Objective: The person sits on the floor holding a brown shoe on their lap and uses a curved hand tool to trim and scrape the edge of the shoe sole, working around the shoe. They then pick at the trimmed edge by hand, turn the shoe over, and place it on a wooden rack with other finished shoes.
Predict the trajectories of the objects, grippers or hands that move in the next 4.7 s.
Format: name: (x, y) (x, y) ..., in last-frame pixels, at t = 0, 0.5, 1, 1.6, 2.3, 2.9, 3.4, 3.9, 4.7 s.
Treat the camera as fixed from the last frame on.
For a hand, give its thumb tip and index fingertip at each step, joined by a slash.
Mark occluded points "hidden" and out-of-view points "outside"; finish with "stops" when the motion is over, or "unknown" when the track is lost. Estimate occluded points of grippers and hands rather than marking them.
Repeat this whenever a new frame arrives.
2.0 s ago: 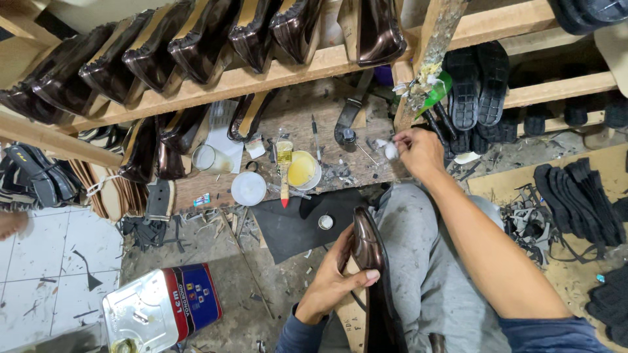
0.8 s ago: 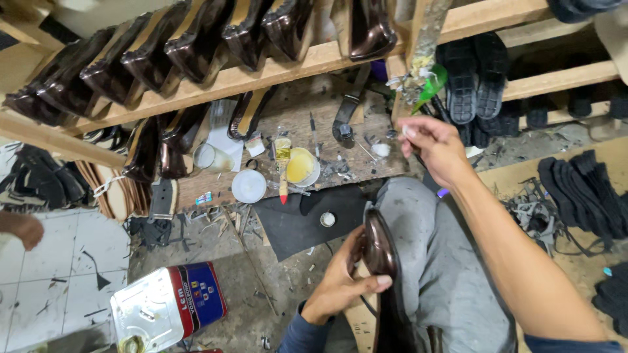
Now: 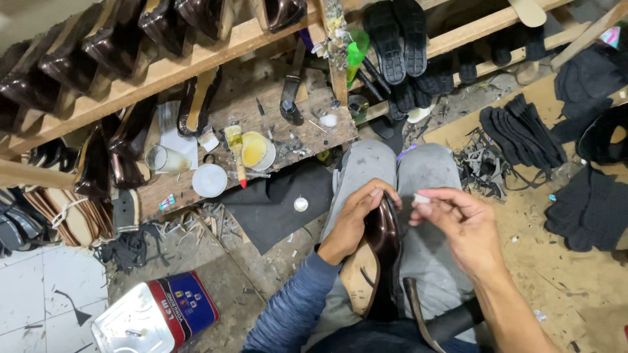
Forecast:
glossy brown shoe on a wooden last: (377, 259) (382, 262) (378, 264) (368, 259) (370, 260) (375, 241) (381, 222) (376, 239) (378, 245)
small white cotton wad: (420, 200) (403, 207) (389, 202) (385, 233) (392, 226) (425, 238) (442, 209) (439, 214) (412, 214)
left hand: (377, 192)/(392, 202) (379, 198)/(394, 208) (372, 192)/(388, 202) (352, 185)/(371, 195) (378, 282)/(342, 203) (359, 236)/(352, 190) (355, 238)/(387, 215) (353, 257)/(390, 228) (360, 269)/(376, 221)
right hand: (425, 210)/(421, 196) (413, 214)/(409, 206) (404, 208)/(399, 200) (395, 227)/(392, 221) (395, 227)/(392, 224) (439, 242)/(437, 232) (446, 221)/(446, 214) (438, 227)/(440, 207) (425, 212)/(423, 202)

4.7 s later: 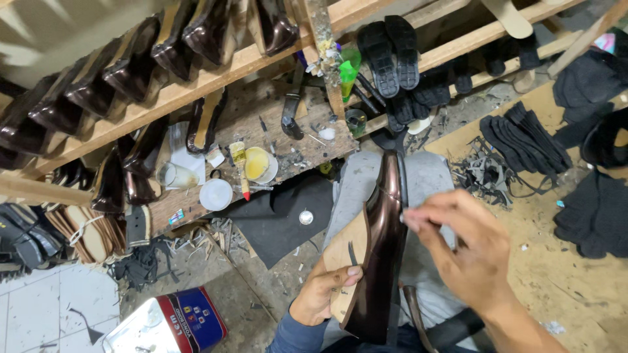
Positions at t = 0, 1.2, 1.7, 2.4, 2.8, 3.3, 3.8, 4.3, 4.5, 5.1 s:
glossy brown shoe on a wooden last: (375, 250) (354, 203) (362, 213) (362, 188) (364, 179) (355, 163) (337, 144) (334, 144) (335, 150) (331, 151)
small white cotton wad: (403, 217) (401, 227) (431, 214) (386, 144) (383, 150) (379, 140) (361, 141) (374, 125) (353, 119) (366, 176)
left hand: (358, 274)/(373, 227) (339, 217)/(358, 209) (334, 212)/(355, 194) (371, 212)/(345, 167) (373, 203)/(350, 157) (365, 178)/(347, 137) (338, 140)/(319, 109) (314, 107)/(309, 102) (314, 110)/(312, 104) (305, 107)/(304, 104)
right hand: (416, 215)/(412, 204) (412, 230)/(410, 223) (435, 217)/(434, 215) (393, 146)/(392, 142) (386, 148)/(386, 148) (390, 138)/(387, 131) (372, 140)/(368, 137) (383, 125)/(384, 120) (362, 121)/(360, 116) (373, 180)/(371, 174)

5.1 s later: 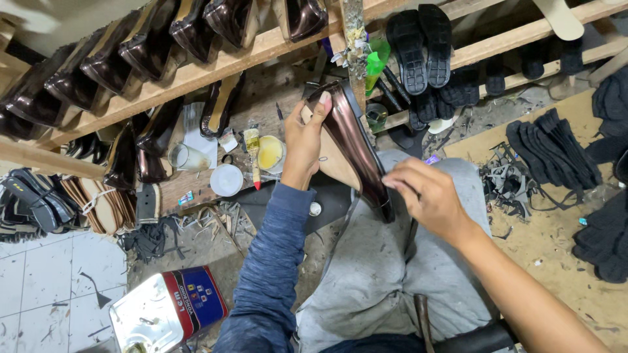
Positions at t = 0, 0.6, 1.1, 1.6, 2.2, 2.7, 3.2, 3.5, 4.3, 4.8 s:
glossy brown shoe on a wooden last: (349, 147) (369, 157) (381, 157) (417, 248) (417, 251) (417, 253) (415, 252) (415, 251) stops
small white cotton wad: (385, 179) (400, 157) (395, 135) (434, 199) (429, 215) (429, 216) (431, 207) (428, 209) (428, 197) (428, 197)
left hand: (326, 99)/(326, 95) (349, 125)/(343, 115) (372, 127)/(361, 116) (420, 188)/(412, 176) (419, 192)/(409, 184) (419, 193)/(410, 185) (415, 192)/(407, 184) (416, 190)/(406, 184) (414, 192)/(404, 185) (411, 190)/(401, 185)
right hand: (392, 184)/(391, 178) (416, 166)/(417, 155) (399, 148)/(401, 141) (449, 202)/(449, 196) (438, 216)/(437, 208) (440, 215)/(436, 207) (440, 214)/(436, 204) (438, 215)/(434, 205) stops

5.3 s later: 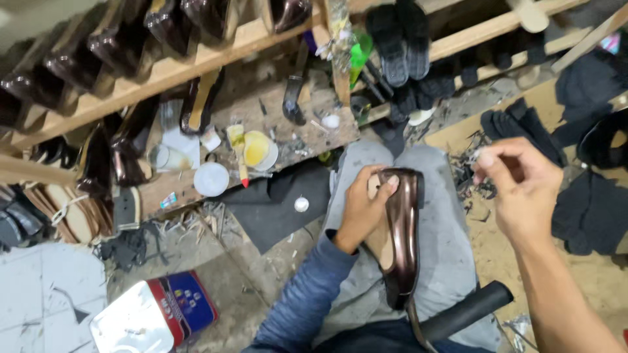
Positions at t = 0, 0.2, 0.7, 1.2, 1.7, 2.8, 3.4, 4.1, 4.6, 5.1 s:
small white cotton wad: (477, 157) (406, 179) (395, 140) hidden hidden hidden hidden hidden hidden hidden
thin swab stick: (320, 126) (320, 126) (320, 126) (313, 123) (300, 123) (425, 204) (420, 202) stops
small dark bottle: (293, 112) (293, 112) (293, 112) (290, 112) (280, 118) (287, 119) stops
left hand: (390, 182)/(384, 168) (387, 188)/(384, 174) (312, 152)/(312, 146) (303, 119)/(282, 107) (290, 118)/(275, 103) (397, 193)/(398, 176) stops
right hand: (471, 165)/(471, 163) (415, 183)/(412, 176) (403, 141)/(400, 126) (315, 117)/(310, 112) (304, 128)/(305, 106) (442, 212)/(440, 205) (435, 210)/(433, 202) (438, 210)/(433, 203) (439, 211)/(431, 203) (431, 209)/(432, 203)

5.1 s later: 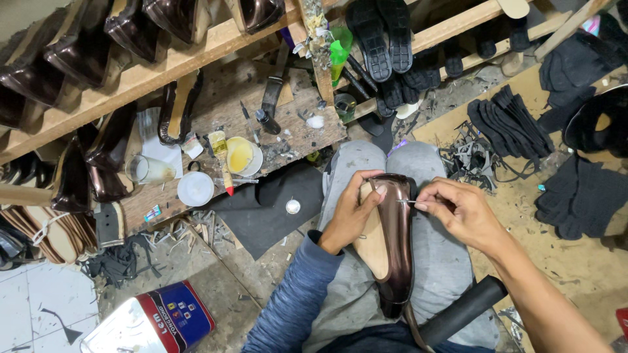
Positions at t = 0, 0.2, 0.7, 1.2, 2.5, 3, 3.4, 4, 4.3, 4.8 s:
thin swab stick: (408, 201) (410, 201) (408, 207) (409, 204) (418, 191) (409, 204) (408, 206) (406, 203) (409, 205) (408, 198)
right hand: (422, 206)/(422, 200) (420, 204)/(421, 199) (422, 208)/(422, 203) (422, 202)/(421, 199) (433, 197)/(429, 197) (427, 209)/(423, 203) (427, 203)/(424, 201) (424, 211)/(420, 202) (429, 208)/(421, 198) (428, 206)/(421, 199)

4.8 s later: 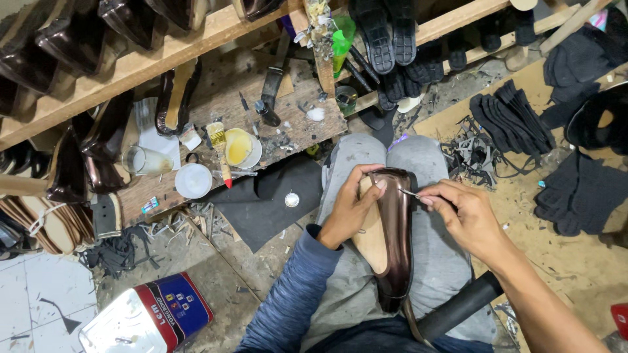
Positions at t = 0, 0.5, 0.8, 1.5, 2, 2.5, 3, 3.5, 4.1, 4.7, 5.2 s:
glossy brown shoe on a wooden last: (389, 237) (388, 242) (387, 245) (400, 184) (367, 219) (336, 221) (297, 220) (282, 226) (303, 229) (303, 241) (339, 215)
thin swab stick: (409, 193) (440, 183) (427, 194) (474, 178) (431, 219) (372, 257) (397, 145) (324, 196) (369, 142) (307, 120) hidden
left hand: (382, 186)/(382, 169) (381, 198)/(384, 177) (385, 206)/(386, 182) (374, 177)/(382, 150) (351, 160)/(370, 190) (318, 222)/(302, 183) (243, 225)/(256, 207) (236, 228)/(249, 218) (247, 242)/(263, 232) (253, 254)/(263, 244) (286, 207)/(306, 198)
right hand: (429, 202)/(422, 194) (435, 201)/(438, 178) (414, 206)/(412, 182) (427, 210)/(452, 148) (419, 241)/(425, 203) (379, 250)/(372, 245) (402, 163)/(400, 147) (339, 203)/(330, 194) (379, 153)/(378, 150) (296, 105)/(301, 94) (440, 196)/(436, 184)

